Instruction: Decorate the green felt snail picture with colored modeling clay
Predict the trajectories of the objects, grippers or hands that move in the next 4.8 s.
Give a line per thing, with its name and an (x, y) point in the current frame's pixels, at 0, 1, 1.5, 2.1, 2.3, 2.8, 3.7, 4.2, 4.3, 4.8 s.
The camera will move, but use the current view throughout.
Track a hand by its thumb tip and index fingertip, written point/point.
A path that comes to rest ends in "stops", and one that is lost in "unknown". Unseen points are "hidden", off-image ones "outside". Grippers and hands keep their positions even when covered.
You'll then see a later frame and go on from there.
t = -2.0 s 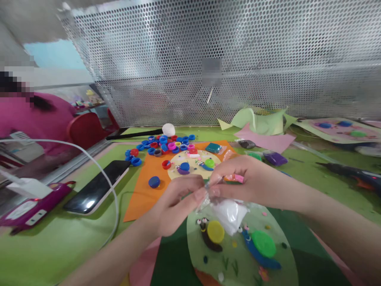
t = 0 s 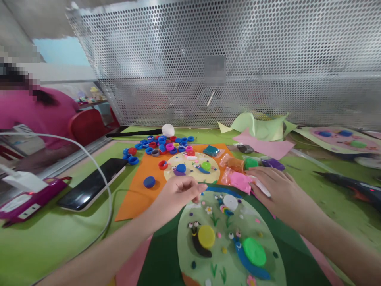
small piece of white clay: hidden (216, 202) hidden hidden hidden hidden hidden hidden (216, 212) (219, 211)
left hand: (206, 185)/(197, 200) (215, 203)/(226, 211) (216, 208)/(233, 215) (218, 209)/(229, 223) (223, 215)/(230, 235) (241, 247)/(231, 232) (216, 219)/(229, 208) (221, 203)/(222, 212) (223, 207)/(221, 217) (223, 205)/(219, 223)
right hand: (254, 184)/(247, 174) (215, 206)/(216, 199) (223, 204)/(220, 202) (226, 199)/(226, 195) (220, 206)/(227, 205) (221, 210)/(229, 211) (227, 204)/(235, 199) (219, 220)/(218, 196) (218, 221)/(213, 197) (219, 215)/(218, 208)

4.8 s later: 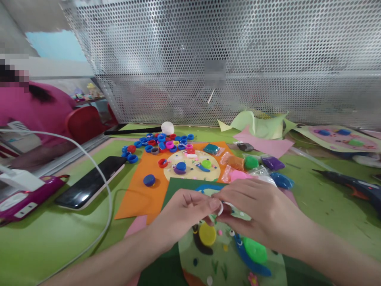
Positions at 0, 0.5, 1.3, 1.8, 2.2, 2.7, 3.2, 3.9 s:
left hand: (226, 203)/(221, 221) (227, 211)/(226, 214) (223, 208)/(220, 215) (228, 217)/(223, 216) (225, 211)/(222, 215) (220, 201)/(217, 204) (224, 207)/(222, 213) (217, 202)/(218, 210)
right hand: (221, 214)/(219, 206) (227, 210)/(216, 206) (229, 210)/(213, 204) (227, 210)/(215, 207) (231, 217)/(215, 208) (226, 208)/(230, 206) (231, 202)/(228, 205) (243, 205)/(240, 211)

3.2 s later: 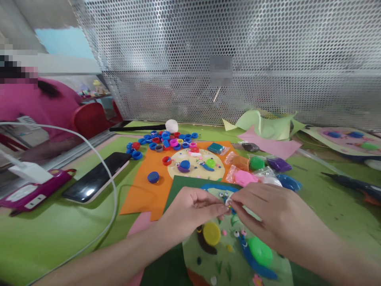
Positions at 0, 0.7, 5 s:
left hand: (230, 207)/(227, 213) (222, 202)/(223, 210) (216, 209)/(237, 183)
right hand: (237, 202)/(234, 205) (249, 205)/(246, 211) (242, 206)/(257, 211)

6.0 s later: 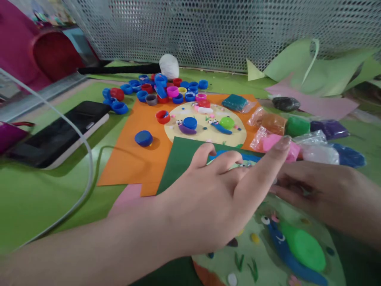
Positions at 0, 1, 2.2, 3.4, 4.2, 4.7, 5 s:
left hand: (226, 187)/(280, 148) (221, 179)/(268, 144) (213, 179)/(260, 150) (218, 183)/(261, 156) (213, 190)/(273, 156) (213, 187)/(271, 151) (211, 186)/(264, 154)

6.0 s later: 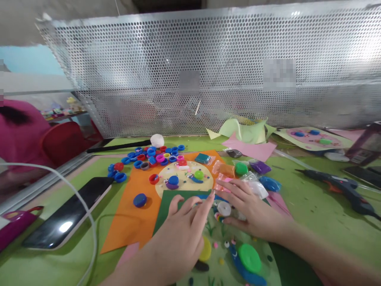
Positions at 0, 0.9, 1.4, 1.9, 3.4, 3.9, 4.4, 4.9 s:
bag of pink clay: (225, 184) (225, 184) (225, 184) (225, 184) (225, 184) (225, 184) (232, 187) (232, 197)
right hand: (226, 218)/(216, 193) (223, 214)/(217, 189) (223, 214)/(215, 198) (224, 220)/(215, 197) (222, 215)/(217, 189) (239, 202)/(231, 182) (238, 194)/(234, 180) (243, 203)/(236, 191)

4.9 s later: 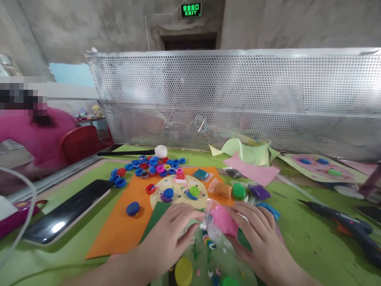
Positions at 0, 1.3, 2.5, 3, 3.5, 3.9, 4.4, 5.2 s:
bag of pink clay: (223, 219) (223, 245) (238, 247) (235, 255) (235, 260) (233, 262) (237, 242) (237, 228)
small piece of pink clay: hidden hidden hidden hidden hidden hidden (205, 224) (197, 228)
left hand: (191, 225)/(204, 222) (200, 242)/(204, 218) (208, 242)/(208, 210) (204, 241)/(187, 193) (214, 253)/(182, 190) (212, 250)/(187, 191) (201, 216)/(194, 191) (192, 229)/(200, 212)
right hand: (234, 229)/(227, 214) (239, 247)/(223, 238) (235, 246)/(230, 231) (226, 255)/(228, 238) (230, 258)/(227, 242) (228, 262)/(227, 248) (233, 249)/(232, 223) (236, 237)/(236, 215)

